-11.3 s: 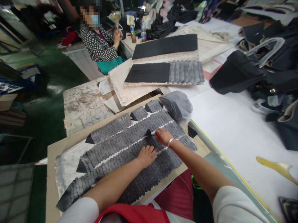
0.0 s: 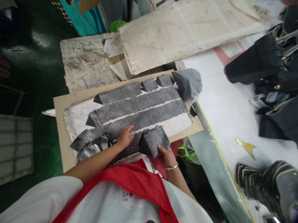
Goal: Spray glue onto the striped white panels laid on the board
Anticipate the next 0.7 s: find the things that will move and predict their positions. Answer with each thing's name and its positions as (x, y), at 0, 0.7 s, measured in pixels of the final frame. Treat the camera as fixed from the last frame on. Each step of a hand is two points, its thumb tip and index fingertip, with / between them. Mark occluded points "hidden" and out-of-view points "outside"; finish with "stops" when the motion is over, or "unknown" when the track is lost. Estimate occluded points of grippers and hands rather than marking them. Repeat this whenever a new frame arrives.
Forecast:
bunch of grey triangular pieces: (155, 141) (142, 140)
left hand: (132, 133)/(134, 127) (139, 145)/(140, 145)
right hand: (157, 143)/(157, 142) (147, 141)/(149, 142)

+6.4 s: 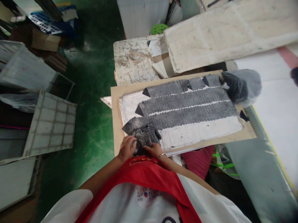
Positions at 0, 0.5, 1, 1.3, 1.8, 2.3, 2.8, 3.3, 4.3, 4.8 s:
bunch of grey triangular pieces: (161, 121) (161, 121) (167, 121) (169, 119) (173, 117) (155, 134) (149, 139) (149, 139) hidden hidden
bunch of grey triangular pieces: (147, 122) (147, 122) (147, 122) (147, 122) (147, 122) (147, 122) (147, 122) (157, 120) (147, 136) (145, 135)
left hand: (135, 142)/(137, 140) (142, 146)/(143, 144) (146, 134)/(148, 131) (155, 123)/(156, 120) (160, 118)/(160, 115) (155, 128)/(155, 122) (142, 141)/(141, 135) (143, 141)/(142, 140) (134, 142)/(136, 140) (140, 146)/(142, 143)
right hand: (143, 146)/(147, 149) (175, 130)/(176, 130) (173, 121)/(175, 122) unknown

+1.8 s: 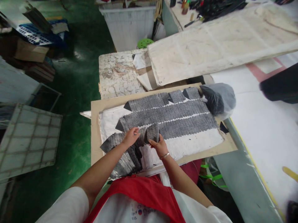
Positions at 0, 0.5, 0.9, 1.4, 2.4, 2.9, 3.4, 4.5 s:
bunch of grey triangular pieces: (152, 133) (129, 155) (125, 160) (125, 160) hidden hidden hidden hidden
bunch of grey triangular pieces: (139, 135) (139, 135) (139, 135) (138, 135) (126, 154) (123, 154) (125, 155) hidden
left hand: (139, 134)/(139, 130) (128, 149)/(131, 140) (119, 161)/(118, 154) (119, 161)/(119, 160) (111, 163)/(113, 159) (115, 168)/(119, 165) (120, 169)/(123, 166) (158, 131)/(163, 123)
right hand: (149, 139)/(152, 138) (133, 162)/(135, 149) (138, 152)/(140, 150) (138, 134)/(141, 135) unknown

